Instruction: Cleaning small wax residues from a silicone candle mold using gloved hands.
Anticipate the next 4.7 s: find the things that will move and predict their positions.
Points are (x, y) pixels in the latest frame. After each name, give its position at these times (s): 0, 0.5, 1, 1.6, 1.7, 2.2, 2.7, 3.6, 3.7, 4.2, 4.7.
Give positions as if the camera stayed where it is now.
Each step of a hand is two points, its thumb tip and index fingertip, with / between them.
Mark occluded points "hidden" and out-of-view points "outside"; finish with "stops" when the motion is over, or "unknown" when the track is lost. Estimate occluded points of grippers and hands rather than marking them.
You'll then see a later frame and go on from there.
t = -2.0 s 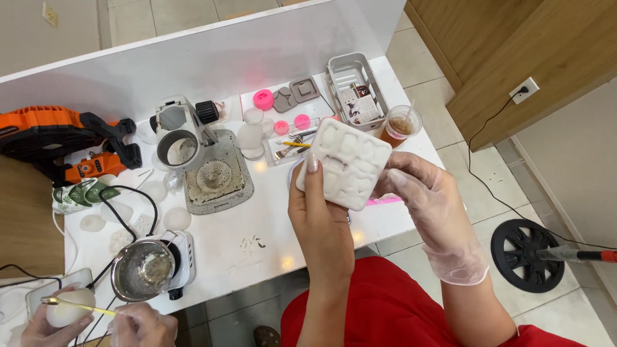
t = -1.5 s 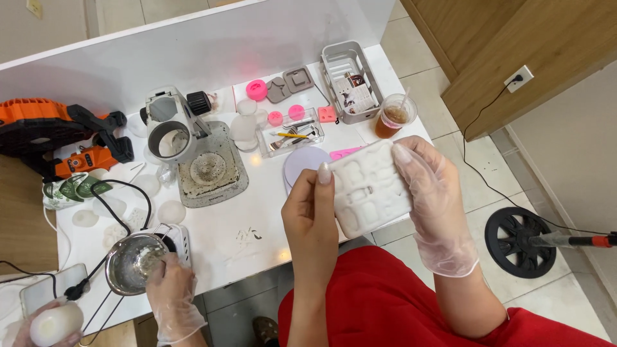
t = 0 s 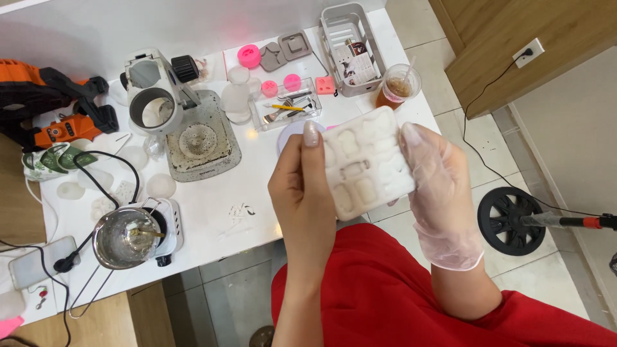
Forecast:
white square silicone mold: (364, 163) (379, 148) (398, 136) (337, 4) outside outside (333, 60) (328, 140) (327, 126) (323, 89) (276, 96)
left hand: (313, 130)/(335, 166) (330, 114)/(345, 142) (340, 92)/(363, 133) (240, 55)/outside (248, 54)/outside (354, 77)/outside (283, 103)/(256, 33) (274, 77)/(308, 93) (271, 57)/(311, 86) (304, 115)/(329, 113) (270, 120)/(299, 143)
right hand: (411, 130)/(400, 167) (432, 114)/(398, 129) (451, 95)/(409, 101) (416, 1)/outside (404, 7)/(363, 35) (414, 21)/(380, 2) (424, 7)/(384, 42) (396, 63)/(369, 114) (394, 53)/(372, 98) (390, 21)/(349, 35) (313, 132)/(313, 93)

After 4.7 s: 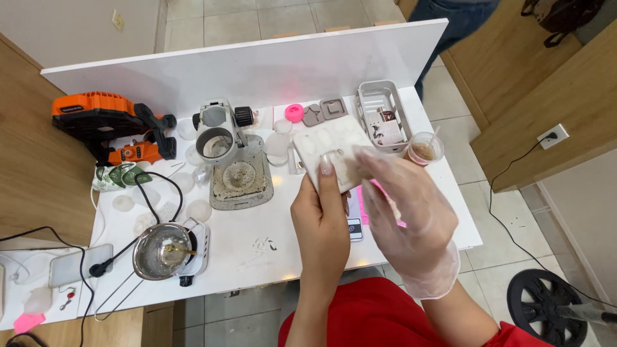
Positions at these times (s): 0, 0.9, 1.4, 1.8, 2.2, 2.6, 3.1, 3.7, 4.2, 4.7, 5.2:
white square silicone mold: (334, 154) (340, 165) (342, 167) (335, 166) (332, 164) (319, 172) (281, 179) (276, 203) (283, 200) (287, 197) (308, 174)
small white wax piece: hidden (351, 168) (352, 169) (348, 169) (365, 159) (366, 153) (358, 157) (353, 185) (350, 185) hidden hidden
left hand: (327, 171)/(345, 191) (351, 182)/(351, 205) (354, 186)/(348, 209) (345, 180)/(347, 200) (331, 176)/(343, 200) (307, 179)/(328, 207) (268, 184)/(289, 206) (265, 213)/(280, 226) (272, 209)/(287, 222) (275, 208)/(292, 217) (292, 190)/(314, 211)
right hand: (360, 183)/(368, 157) (364, 207)/(376, 170) (367, 202)/(379, 171) (367, 194)/(367, 169) (379, 161)/(375, 148) (381, 151)/(372, 144) (358, 163)/(359, 149) (352, 191)/(352, 183) (348, 190)/(347, 181) (349, 188)/(349, 177) (360, 181)/(329, 177)

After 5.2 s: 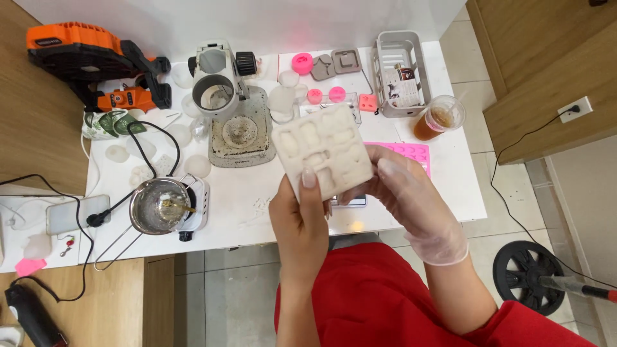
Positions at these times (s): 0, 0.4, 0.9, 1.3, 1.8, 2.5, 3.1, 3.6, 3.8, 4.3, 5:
white square silicone mold: (322, 152) (362, 168) (369, 187) (380, 160) (376, 191) (371, 213) (373, 214) (376, 215) (374, 214) (347, 193) (338, 180)
left hand: (303, 172)/(328, 198) (335, 191)/(361, 220) (309, 203)/(350, 231) (342, 212)/(356, 182) (318, 217)/(326, 174) (301, 202)/(339, 218) (323, 197)/(339, 214) (339, 204)/(349, 217) (337, 194)/(349, 217) (317, 185)/(333, 201) (321, 177)/(326, 171)
right hand: (384, 164)/(344, 154) (414, 152)/(394, 171) (433, 188)/(400, 190) (427, 187)/(409, 165) (428, 191)/(409, 177) (418, 180)/(394, 192) (396, 176)/(388, 165) (398, 184)/(397, 170) (394, 183)/(390, 170) (360, 200)/(370, 177) (350, 197)/(357, 160)

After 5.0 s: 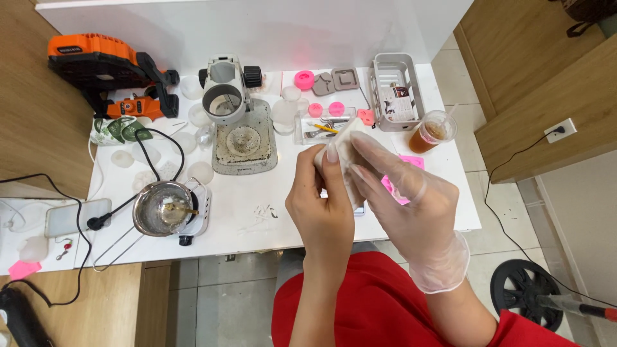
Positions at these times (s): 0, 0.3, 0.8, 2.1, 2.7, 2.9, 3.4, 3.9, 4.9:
white square silicone mold: (345, 160) (343, 165) (346, 170) (314, 174) (293, 169) (294, 170) (300, 165) (299, 162) (333, 158)
small white wax piece: hidden hidden (344, 150) (367, 142) (367, 145) (360, 150) (353, 150) (351, 149) hidden
left hand: (331, 156)/(335, 152) (327, 155)/(336, 159) (331, 156)/(337, 161) (283, 159)/(303, 170) (265, 157)/(283, 164) (266, 158)/(283, 164) (272, 155)/(288, 164) (272, 150)/(288, 161) (298, 139)/(315, 152)
right hand: (355, 177)/(363, 141) (355, 178)/(360, 143) (355, 176)/(361, 145) (380, 144)/(370, 132) (365, 153)/(367, 142) (359, 154)/(359, 145) (351, 155)/(351, 145) (350, 155)/(349, 144) (367, 143)/(345, 144)

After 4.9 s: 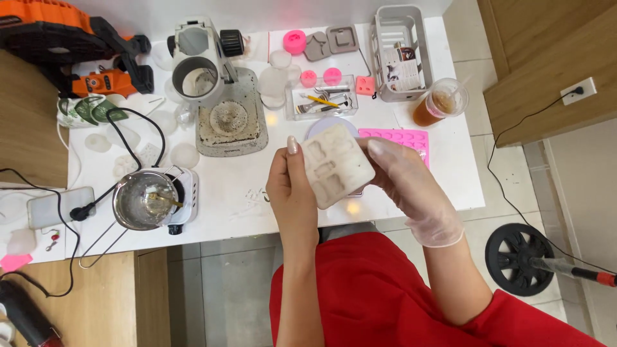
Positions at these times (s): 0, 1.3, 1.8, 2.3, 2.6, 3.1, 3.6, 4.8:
white square silicone mold: (335, 166) (370, 234) (372, 248) (369, 251) (364, 244) (353, 228) (333, 228) (265, 220)
left hand: (291, 146)/(313, 160) (338, 223)/(347, 226) (331, 239)/(350, 252) (326, 243)/(350, 259) (319, 229)/(344, 249) (312, 217)/(329, 224) (294, 213)/(321, 236) (246, 209)/(269, 209)
right hand: (376, 145)/(350, 143) (387, 204)/(369, 178) (384, 216)/(372, 192) (389, 214)/(367, 188) (389, 208)/(362, 191) (392, 180)/(371, 193) (363, 190)/(339, 168) (271, 225)/(265, 189)

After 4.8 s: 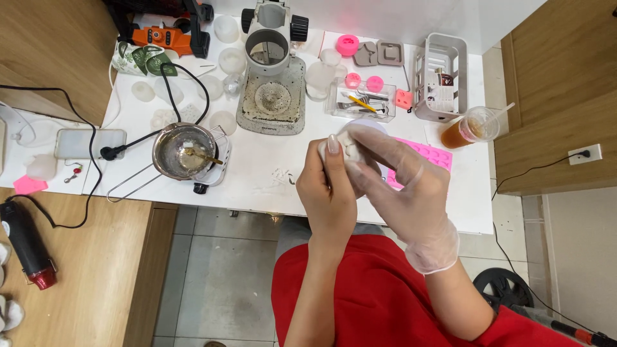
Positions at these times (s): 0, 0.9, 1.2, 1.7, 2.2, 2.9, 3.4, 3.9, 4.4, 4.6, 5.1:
white square silicone mold: (345, 160) (342, 147) (338, 149) (332, 149) (294, 162) (247, 193) (298, 163) (357, 180) (374, 185) (374, 185) (354, 179)
small white wax piece: (351, 149) (348, 143) (343, 146) (341, 151) (298, 155) (205, 130) hidden hidden hidden hidden hidden
left hand: (333, 146)/(346, 155) (332, 143)/(344, 150) (323, 143)/(337, 152) (308, 134)/(329, 158) (271, 146)/(292, 167) (213, 184)/(220, 187) (270, 152)/(293, 169) (341, 150)/(358, 168) (353, 153)/(367, 179) (352, 150)/(365, 179) (335, 147)/(349, 175)
right hand: (348, 167)/(357, 130) (357, 153)/(357, 129) (351, 153)/(347, 135) (344, 161)/(341, 145) (300, 161)/(304, 151) (191, 141)/(191, 131) (300, 160)/(299, 145) (359, 168)/(363, 147) (379, 162)/(376, 151) (383, 160)/(374, 150) (358, 158)/(355, 151)

